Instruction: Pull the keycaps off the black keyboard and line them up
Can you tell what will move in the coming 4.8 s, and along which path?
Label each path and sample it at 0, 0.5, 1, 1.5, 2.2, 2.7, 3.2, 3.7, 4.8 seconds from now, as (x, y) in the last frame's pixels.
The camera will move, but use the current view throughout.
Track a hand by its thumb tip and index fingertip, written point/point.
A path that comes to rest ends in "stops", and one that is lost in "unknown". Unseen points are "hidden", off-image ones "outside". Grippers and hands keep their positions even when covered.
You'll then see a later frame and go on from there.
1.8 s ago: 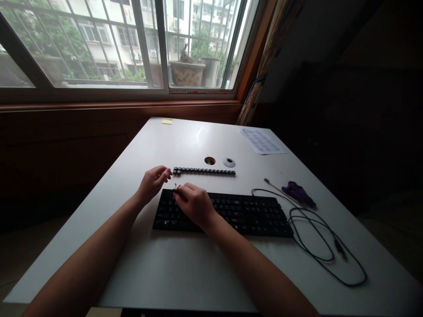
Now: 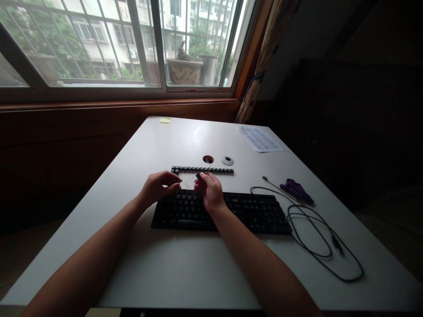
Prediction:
black-handled wire keycap puller: (198, 177) (202, 177) (200, 179) (203, 176) (203, 176) (204, 176) (208, 174) (197, 180) (195, 175)
black keycap: (178, 186) (176, 172) (177, 173) (177, 175) (175, 176) (173, 174) (175, 171) (182, 181) (184, 177)
left hand: (181, 186)/(179, 181) (174, 174)/(175, 169) (176, 174)/(175, 172) (177, 178)/(175, 174) (175, 178)/(171, 175) (177, 179)/(172, 174) (175, 176)/(173, 170) (181, 187)/(177, 181) (174, 175)/(177, 177)
right hand: (201, 173)/(201, 177) (204, 175)/(203, 177) (202, 176)/(202, 179) (201, 176)/(204, 171) (200, 177)/(202, 172) (201, 177)/(203, 172) (202, 176)/(200, 175) (188, 182)/(186, 179) (187, 179)/(186, 177)

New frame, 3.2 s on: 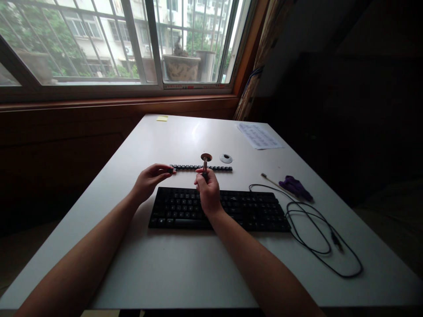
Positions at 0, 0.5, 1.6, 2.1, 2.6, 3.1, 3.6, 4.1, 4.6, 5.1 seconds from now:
black-handled wire keycap puller: (205, 173) (194, 178) (192, 174) (182, 174) stops
black keycap: (172, 170) (179, 180) (181, 176) (178, 171) (179, 171) (178, 171) hidden hidden hidden hidden
left hand: (171, 174)/(170, 169) (178, 186)/(173, 180) (170, 174)/(174, 176) (161, 171)/(163, 170) (163, 173)/(166, 172) stops
right hand: (199, 175)/(198, 173) (185, 181)/(183, 178) (184, 178)/(183, 176) (180, 176)/(180, 175) (182, 176)/(180, 171) (183, 179)/(178, 175) (184, 179)/(178, 172) stops

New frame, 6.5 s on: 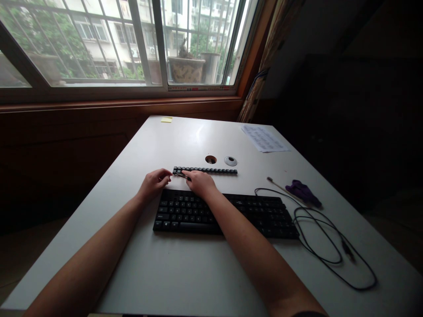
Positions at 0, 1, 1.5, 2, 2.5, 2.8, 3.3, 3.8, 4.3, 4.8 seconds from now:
black-handled wire keycap puller: (187, 177) (192, 170) (190, 175) (189, 174) (189, 175) (189, 174) (191, 172) (201, 159) (189, 180) (185, 185)
right hand: (187, 181)/(183, 171) (191, 171)/(188, 169) (189, 177)/(185, 174) (188, 176)/(183, 170) (187, 177)/(183, 171) (187, 176)/(183, 170) (189, 173)/(185, 167) (198, 159)/(193, 160) (185, 180)/(182, 181) (181, 187)/(179, 186)

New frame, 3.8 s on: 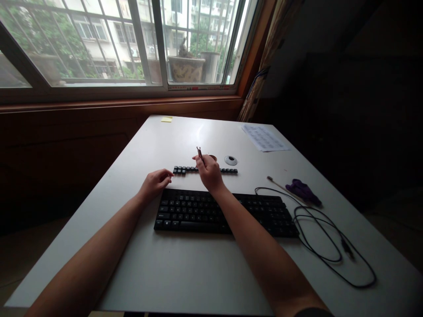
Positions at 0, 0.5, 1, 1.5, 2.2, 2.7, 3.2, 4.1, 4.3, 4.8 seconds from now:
black-handled wire keycap puller: (202, 158) (189, 179) (185, 185) (189, 182) (187, 183) (183, 186) (187, 183) stops
right hand: (198, 158)/(193, 160) (185, 179)/(182, 180) (181, 187)/(179, 186) (183, 184)/(182, 185) (182, 185)/(181, 186) (179, 189)/(178, 189) (182, 185)/(181, 186) stops

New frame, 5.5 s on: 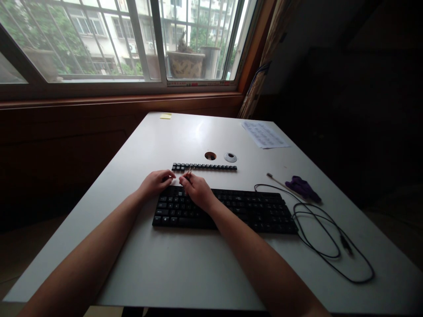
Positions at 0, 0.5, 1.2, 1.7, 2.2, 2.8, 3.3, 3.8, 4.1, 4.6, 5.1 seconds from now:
black-handled wire keycap puller: (187, 178) (178, 187) (188, 175) (190, 175) (196, 171) (193, 175) (196, 173) (193, 175) (192, 175) (198, 171) (205, 170)
black keycap: hidden hidden (180, 191) (180, 190) (180, 180) (179, 184) (182, 182) (180, 186) (179, 187) (179, 181) (176, 175)
left hand: (172, 180)/(175, 179) (172, 179)/(175, 179) (172, 180)/(175, 179) (172, 178)/(177, 177) (181, 187)/(181, 177) (180, 187)/(180, 182) (181, 186)/(183, 183) (179, 188)/(180, 183) (179, 189)/(179, 184) (179, 185)/(180, 178) (177, 180)/(179, 172)
right hand: (181, 178)/(180, 182) (175, 191)/(175, 190) (183, 176)/(181, 180) (185, 174)/(183, 178) (194, 167)/(190, 171) (194, 167)/(190, 173) (194, 169)/(190, 175) (194, 168)/(189, 174) (193, 169)/(189, 175) (200, 165)/(195, 171) (204, 167)/(200, 170)

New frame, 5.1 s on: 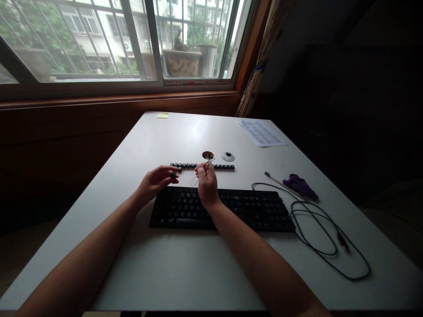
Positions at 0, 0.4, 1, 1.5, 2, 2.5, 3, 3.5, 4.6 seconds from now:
black-handled wire keycap puller: (202, 170) (203, 168) (203, 168) (196, 173) (192, 174) (192, 168) (190, 170) (188, 176) (187, 175)
black keycap: (173, 175) (172, 173) (173, 173) (176, 176) (176, 177) (186, 172) (184, 171) stops
right hand: (201, 166)/(197, 170) (199, 166)/(196, 170) (199, 166)/(194, 171) (184, 173)/(183, 172) (179, 179)/(180, 175) (188, 174)/(187, 172) (186, 175)/(186, 171) (190, 177)/(184, 173) (190, 176)/(184, 169)

